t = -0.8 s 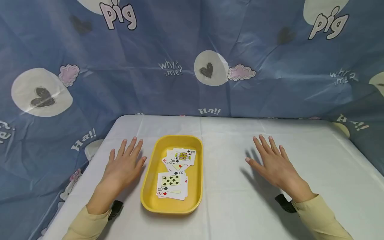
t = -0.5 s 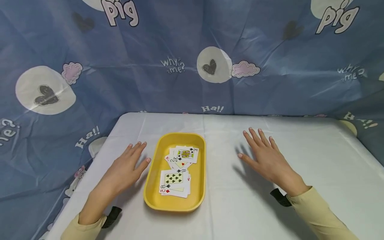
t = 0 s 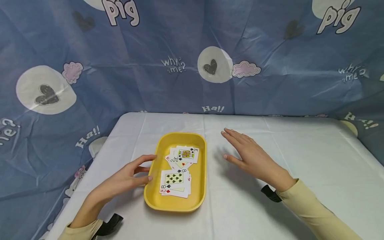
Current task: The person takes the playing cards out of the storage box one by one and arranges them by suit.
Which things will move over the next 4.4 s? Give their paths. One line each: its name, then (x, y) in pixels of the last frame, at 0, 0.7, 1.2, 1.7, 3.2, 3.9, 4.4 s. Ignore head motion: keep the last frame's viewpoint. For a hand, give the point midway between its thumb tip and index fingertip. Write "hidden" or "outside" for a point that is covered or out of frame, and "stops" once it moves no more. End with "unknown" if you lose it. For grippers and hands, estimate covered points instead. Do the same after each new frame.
king of spades card: (186, 154) (186, 154) (186, 154) (186, 154) (175, 160) (174, 148) (182, 133)
right hand: (219, 145) (189, 143) (171, 147) (169, 148) (167, 156) (169, 138) (181, 123)

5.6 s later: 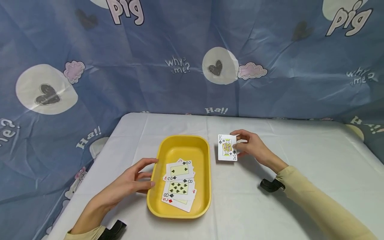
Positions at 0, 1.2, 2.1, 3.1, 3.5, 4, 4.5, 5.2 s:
two of clubs card: (179, 170) (179, 170) (179, 170) (179, 169) (177, 172) (176, 170) (176, 161) (181, 155)
right hand: (228, 141) (215, 140) (173, 160) (171, 170) (171, 171) (169, 169) (169, 160) (175, 149)

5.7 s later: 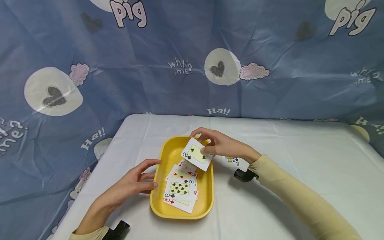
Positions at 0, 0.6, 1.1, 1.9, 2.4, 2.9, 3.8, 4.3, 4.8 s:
two of clubs card: (198, 154) (227, 146) (250, 153) (253, 155) stops
three of hearts card: (181, 177) (181, 177) (181, 177) (181, 177) (181, 177) (181, 177) (181, 177) (180, 175) (179, 166)
right hand: (192, 144) (227, 137) (248, 147) (253, 148) (230, 142) (194, 154) (175, 166) (174, 173) (171, 159)

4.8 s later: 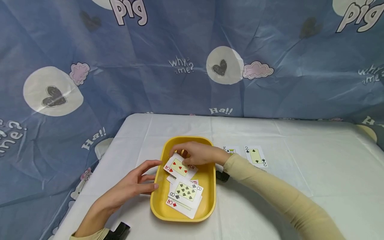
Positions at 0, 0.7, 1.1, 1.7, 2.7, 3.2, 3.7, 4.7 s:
three of hearts card: (181, 167) (184, 139) (197, 129) (234, 132) (280, 154) stops
right hand: (173, 160) (185, 129) (199, 121) (237, 124) (277, 146) (278, 147) (273, 143) (197, 157)

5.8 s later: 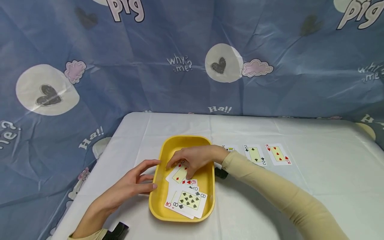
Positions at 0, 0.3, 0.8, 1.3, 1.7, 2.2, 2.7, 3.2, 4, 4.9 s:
two of diamonds card: (181, 175) (181, 175) (184, 172) (176, 158) (174, 146) (184, 133) (216, 133) (254, 136) (299, 146) (309, 155)
right hand: (173, 174) (173, 174) (172, 169) (168, 148) (173, 135) (185, 124) (217, 125) (255, 128) (297, 137) (305, 147)

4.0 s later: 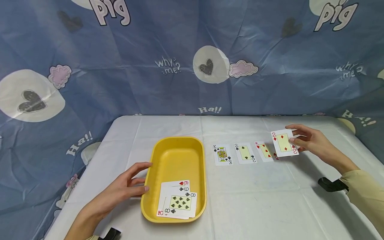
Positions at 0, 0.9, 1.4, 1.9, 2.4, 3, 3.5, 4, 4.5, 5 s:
two of diamonds card: (284, 143) (294, 151) stops
eight of spades card: (181, 203) (181, 203) (181, 203) (181, 203) (181, 203) (181, 203) (180, 203) (173, 194) (168, 169) (169, 147)
right hand: (283, 134) (292, 143) (276, 139) (237, 145) (202, 161) (167, 187) (165, 198) (164, 190) (161, 159) (167, 138)

